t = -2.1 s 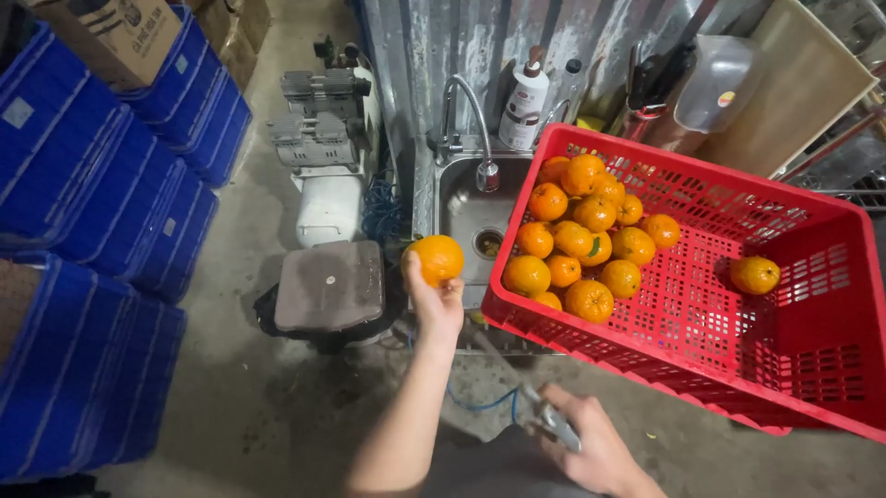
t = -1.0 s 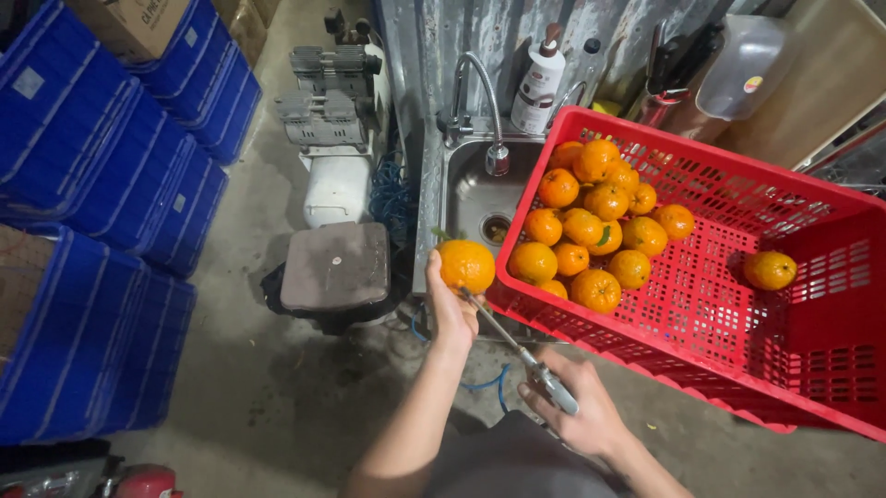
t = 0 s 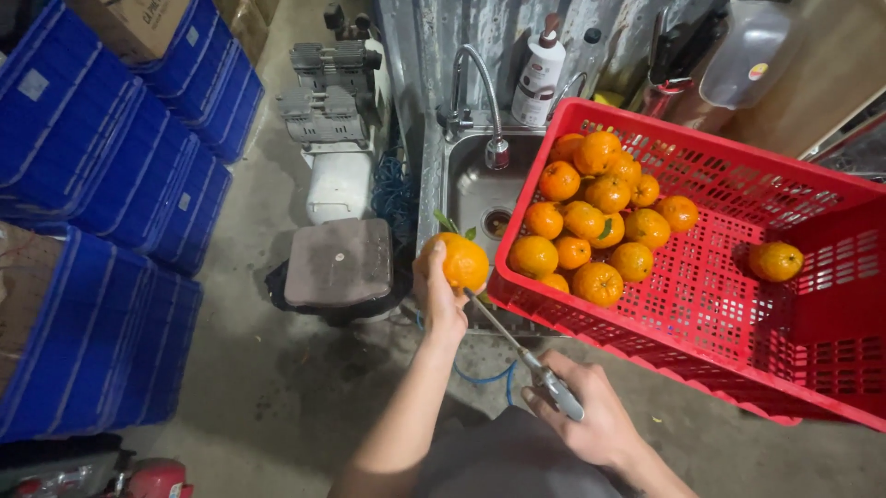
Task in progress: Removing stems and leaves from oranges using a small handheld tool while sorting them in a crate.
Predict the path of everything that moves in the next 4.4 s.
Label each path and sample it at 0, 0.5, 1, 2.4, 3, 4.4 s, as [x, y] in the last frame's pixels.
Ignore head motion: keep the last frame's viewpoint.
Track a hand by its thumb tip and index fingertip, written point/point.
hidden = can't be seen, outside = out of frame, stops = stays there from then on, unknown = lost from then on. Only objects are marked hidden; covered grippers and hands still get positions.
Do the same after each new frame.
long-nozzle air blow gun: [551, 383] [554, 391] [554, 418] [558, 428] [594, 422] [597, 422]
large orange with leafy stem: [458, 263] [462, 265] [450, 255] [440, 277] [443, 261] [469, 280]
left hand: [438, 246]/[435, 247] [432, 244]/[445, 247] [409, 245]/[455, 253] [467, 289]/[418, 252] [406, 254]/[459, 240] [425, 270]/[477, 253]
right hand: [526, 393]/[549, 399] [527, 401]/[554, 405] [534, 429]/[553, 426] [552, 449]/[552, 435] [560, 435]/[580, 440] [569, 430]/[594, 435]

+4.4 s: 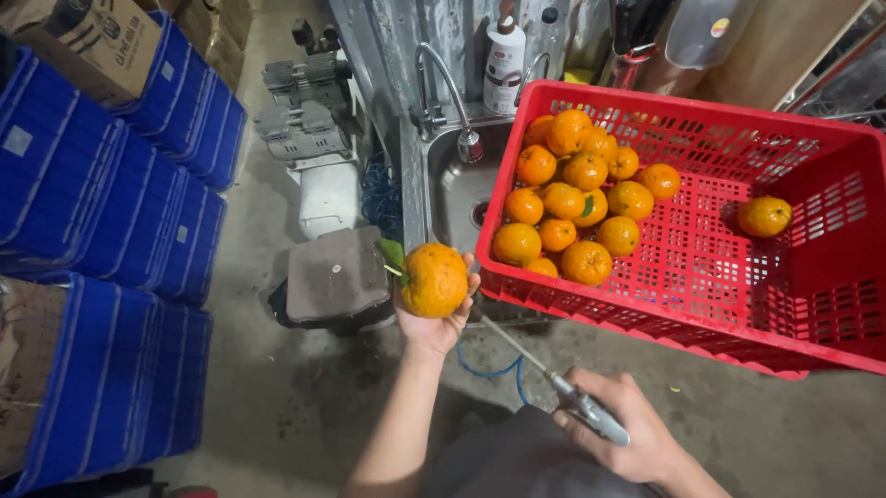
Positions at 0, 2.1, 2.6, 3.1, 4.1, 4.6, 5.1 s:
long-nozzle air blow gun: [581, 404] hidden hidden [736, 304] [486, 329] [495, 342] [507, 348]
large orange with leafy stem: [433, 279] [760, 264] [761, 255] stops
small deep-colored orange: [659, 181] [659, 181] [645, 156] [625, 120] [378, 259] [405, 252] [417, 250]
left hand: [401, 274]/[451, 250] [770, 244]/[742, 242] [676, 204]/[683, 171] [599, 120]/[616, 113] [348, 245]/[379, 242] [398, 250]/[398, 239] [395, 245]/[401, 239]

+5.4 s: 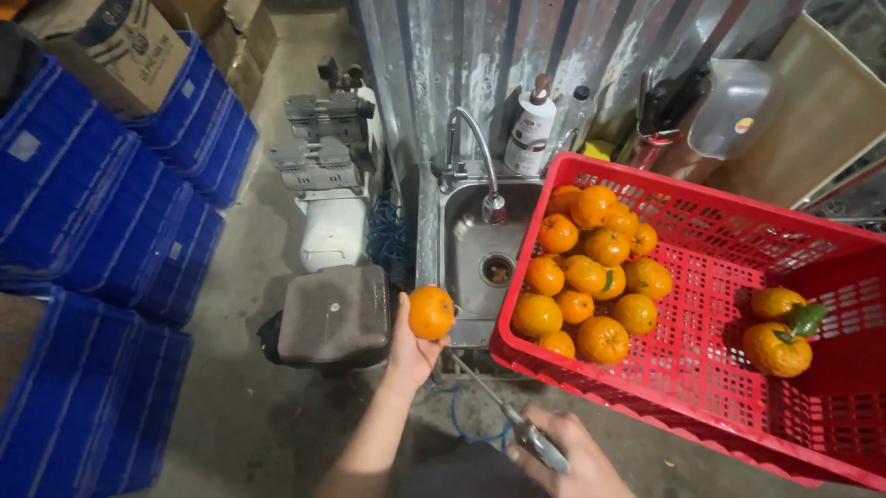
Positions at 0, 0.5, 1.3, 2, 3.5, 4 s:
long-nozzle air blow gun: [532, 437] [544, 432] [552, 437] [566, 463] [609, 461] [807, 493]
small deep-colored orange: [431, 313] [413, 310] [437, 282] [445, 280] [469, 293] [536, 256]
left hand: [404, 294]/[433, 293] [385, 291]/[430, 293] [457, 296]/[437, 263] [471, 294]/[437, 257] [451, 300]/[459, 267] [526, 235]/[542, 242]
right hand: [505, 445]/[524, 446] [514, 449]/[539, 455] [518, 449]/[545, 455] [536, 472]/[574, 472] [575, 454]/[600, 476] [767, 492]/[740, 481]

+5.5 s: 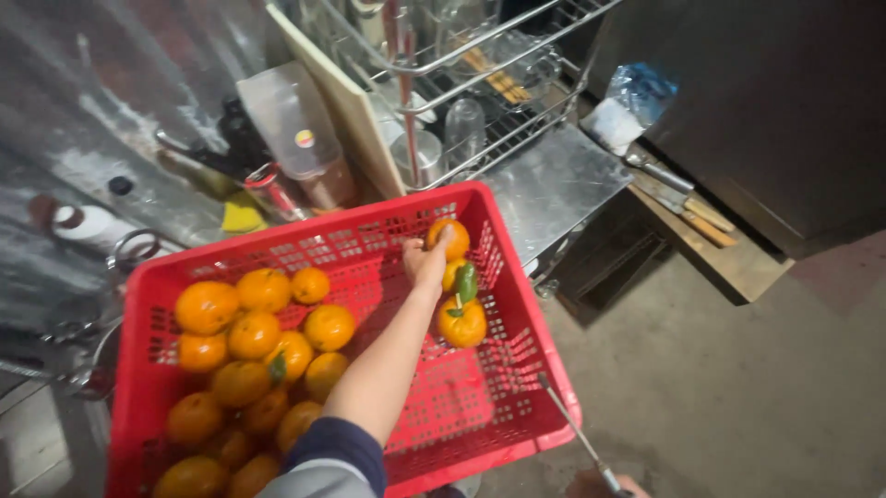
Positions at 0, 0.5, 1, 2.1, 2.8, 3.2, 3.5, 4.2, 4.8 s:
long-nozzle air blow gun: hidden [577, 455] [498, 457] outside outside outside [258, 432] outside outside
yellowish orange: [330, 326] [330, 326] [335, 313] outside outside outside outside [187, 380] [169, 377]
left hand: [451, 230]/[426, 241] [455, 229]/[430, 235] [356, 335]/[330, 295] outside outside outside outside/[38, 493] [158, 390]/[147, 374] [84, 398]/[167, 370]

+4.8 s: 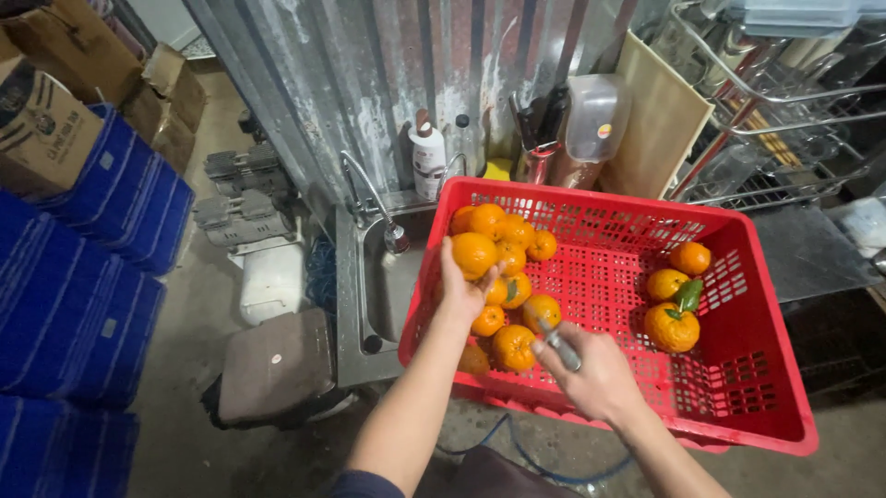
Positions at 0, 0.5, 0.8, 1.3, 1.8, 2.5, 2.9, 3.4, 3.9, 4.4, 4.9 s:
long-nozzle air blow gun: [556, 342] [563, 354] [557, 372] [567, 388] [674, 418] [749, 460] [674, 414] [563, 374] [574, 331] [591, 340] [576, 366]
yellowish orange: [472, 255] [461, 257] [471, 259] [473, 261] [593, 294] [691, 383] stops
yellowish orange: [541, 313] [541, 313] [541, 313] [541, 313] [541, 313] [541, 313] [559, 308] [438, 258] [443, 264] [460, 274] [465, 268]
left hand: [446, 237]/[476, 248] [426, 247]/[467, 257] [459, 243]/[456, 241] [446, 252]/[480, 252] [608, 317]/[583, 281] [673, 364]/[694, 337] [564, 334]/[568, 292] [461, 270]/[431, 234] [448, 283]/[415, 243] [430, 250]/[471, 254] [443, 255]/[476, 260]
right hand: [535, 347]/[562, 364] [539, 357]/[562, 375] [531, 379]/[533, 380] [542, 390]/[563, 405] [641, 413]/[642, 402] [719, 449]/[709, 446] [673, 408]/[665, 405] [552, 370]/[545, 394] [568, 319]/[555, 360] [585, 334]/[569, 367] [566, 360]/[561, 390]

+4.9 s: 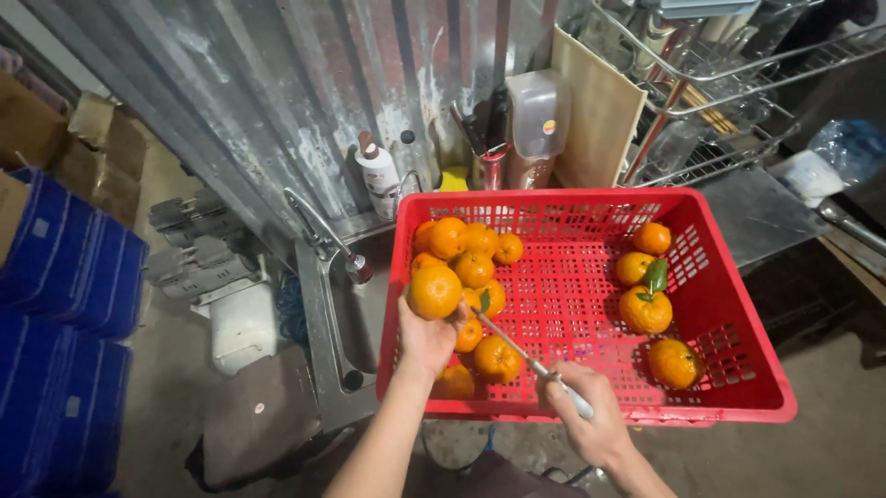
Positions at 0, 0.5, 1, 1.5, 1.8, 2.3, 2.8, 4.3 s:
long-nozzle air blow gun: [558, 383] [576, 384] [576, 375] [663, 415] [732, 443] [785, 440] [662, 393] [550, 368]
yellowish orange: [435, 292] [452, 293] [463, 294] [535, 287] [627, 301] [691, 324] stops
large dimpled orange: [497, 358] [497, 358] [497, 358] [497, 358] [497, 358] [497, 358] [509, 352] [414, 289]
left hand: [409, 284]/[445, 282] [468, 300]/[446, 268] [485, 311]/[449, 260] [533, 276]/[543, 280] [632, 291]/[624, 284] [701, 341]/[686, 290] [497, 378]/[516, 333] [383, 284]/[408, 274]
right hand: [547, 381]/[548, 409] [562, 384]/[562, 401] [557, 370]/[569, 397] [643, 404]/[649, 438] [717, 430]/[691, 440] [790, 428]/[738, 439] [657, 389]/[632, 388] [536, 368]/[534, 388]

